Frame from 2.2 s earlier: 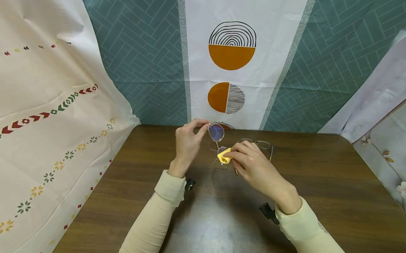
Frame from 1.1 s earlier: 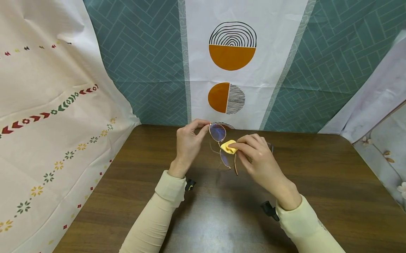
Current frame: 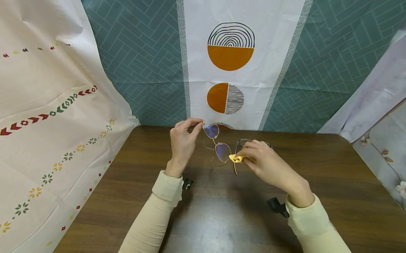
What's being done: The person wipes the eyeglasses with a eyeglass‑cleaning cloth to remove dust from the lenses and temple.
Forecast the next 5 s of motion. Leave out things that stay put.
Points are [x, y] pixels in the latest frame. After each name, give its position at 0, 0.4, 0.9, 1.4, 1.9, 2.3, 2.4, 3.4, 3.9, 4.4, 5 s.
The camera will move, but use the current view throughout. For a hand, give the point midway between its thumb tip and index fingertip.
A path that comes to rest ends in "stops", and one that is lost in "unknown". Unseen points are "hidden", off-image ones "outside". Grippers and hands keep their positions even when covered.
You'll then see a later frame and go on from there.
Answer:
gold wire-frame eyeglasses: [215, 141] [219, 144] [217, 142] [214, 137] [213, 133] [214, 132] [215, 131] [216, 128] [223, 127] [227, 127] [225, 134]
yellow cleaning cloth: [236, 158] [227, 147] [225, 154] [230, 154] [240, 148] [234, 144] [233, 143] [236, 136] [243, 135] [248, 133] [244, 137]
left hand: [201, 122] [206, 124] [203, 122] [196, 119] [192, 118] [193, 120] [193, 120] [192, 119] [202, 121] [206, 121] [220, 134]
right hand: [238, 159] [231, 150] [227, 158] [233, 157] [242, 145] [236, 149] [235, 149] [238, 139] [243, 137] [248, 135] [246, 139]

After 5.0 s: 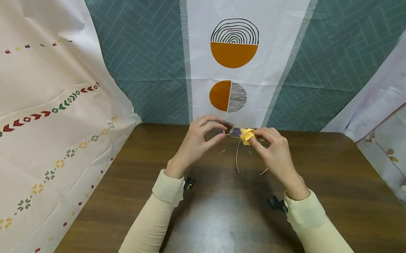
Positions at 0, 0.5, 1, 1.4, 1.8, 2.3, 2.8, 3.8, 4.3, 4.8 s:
gold wire-frame eyeglasses: [228, 133] [227, 137] [228, 141] [228, 140] [226, 138] [226, 139] [224, 136] [227, 141] [224, 138] [222, 133]
yellow cleaning cloth: [247, 136] [244, 138] [246, 138] [246, 137] [246, 137] [246, 138] [247, 137] [253, 134] [254, 133] [259, 132]
left hand: [223, 133] [225, 142] [227, 148] [227, 148] [225, 143] [224, 143] [223, 139] [226, 144] [223, 137] [219, 132]
right hand: [249, 137] [246, 140] [248, 139] [248, 139] [248, 138] [247, 139] [248, 138] [255, 134] [256, 133] [263, 132]

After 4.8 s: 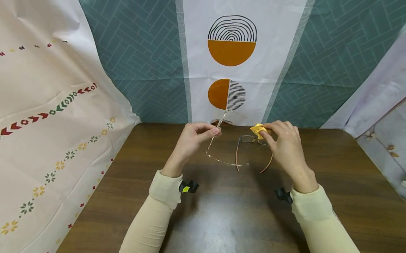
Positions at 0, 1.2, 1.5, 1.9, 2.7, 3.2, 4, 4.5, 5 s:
gold wire-frame eyeglasses: [220, 132] [232, 146] [226, 139] [222, 134] [218, 131] [232, 146] [226, 136] [223, 132] [222, 133]
yellow cleaning cloth: [258, 131] [247, 135] [252, 132] [255, 130] [265, 126] [249, 134] [256, 129] [260, 129] [268, 127]
left hand: [217, 131] [231, 149] [226, 140] [221, 133] [216, 129] [231, 149] [224, 134] [221, 129] [220, 132]
right hand: [261, 130] [249, 134] [254, 131] [256, 130] [267, 125] [250, 132] [259, 129] [261, 129] [268, 126]

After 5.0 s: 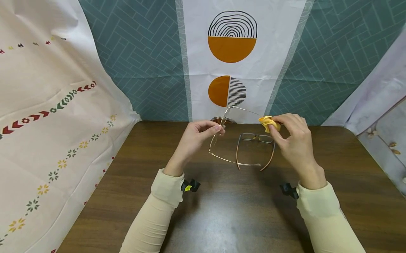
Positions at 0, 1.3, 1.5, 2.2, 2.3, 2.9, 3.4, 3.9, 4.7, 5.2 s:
gold wire-frame eyeglasses: [223, 130] [219, 128] [219, 128] [220, 127] [220, 128] [220, 128] [220, 128] [211, 124] [205, 120] [206, 120]
yellow cleaning cloth: [269, 124] [272, 121] [273, 121] [257, 130] [247, 137] [222, 152] [221, 152] [230, 149] [243, 141] [258, 134]
left hand: [220, 129] [217, 127] [217, 126] [218, 125] [218, 126] [219, 126] [219, 126] [210, 124] [203, 119] [203, 119]
right hand: [269, 123] [273, 120] [274, 120] [258, 130] [249, 136] [222, 154] [220, 155] [230, 152] [244, 145] [256, 137]

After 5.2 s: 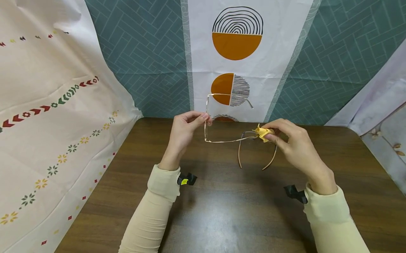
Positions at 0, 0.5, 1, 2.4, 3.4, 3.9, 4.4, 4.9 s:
gold wire-frame eyeglasses: [209, 118] [222, 125] [215, 122] [216, 125] [213, 119] [223, 126] [226, 129] [231, 133]
yellow cleaning cloth: [263, 133] [224, 149] [232, 146] [250, 148] [262, 129] [253, 134] [249, 139] [256, 135]
left hand: [207, 116] [221, 123] [214, 121] [212, 123] [209, 116] [220, 125] [223, 128] [227, 131]
right hand: [260, 136] [224, 152] [234, 150] [251, 150] [261, 129] [257, 136] [253, 136] [258, 130]

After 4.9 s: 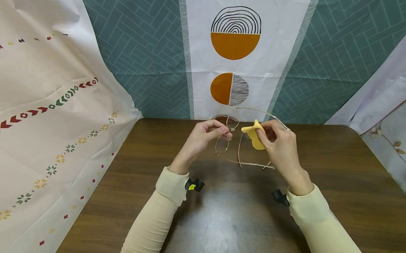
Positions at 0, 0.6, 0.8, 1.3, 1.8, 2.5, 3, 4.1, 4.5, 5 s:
gold wire-frame eyeglasses: [230, 133] [241, 141] [241, 140] [241, 141] [238, 139] [240, 138] [241, 140] [238, 138] [239, 138] [241, 140]
yellow cleaning cloth: [255, 134] [259, 128] [253, 125] [252, 125] [245, 131] [260, 122] [254, 123] [261, 135] [255, 127] [252, 125]
left hand: [226, 131] [238, 140] [238, 140] [239, 142] [236, 139] [237, 138] [238, 140] [235, 137] [237, 137] [238, 140]
right hand: [257, 129] [260, 130] [252, 128] [248, 129] [244, 136] [262, 124] [251, 126] [258, 128] [257, 124] [249, 129]

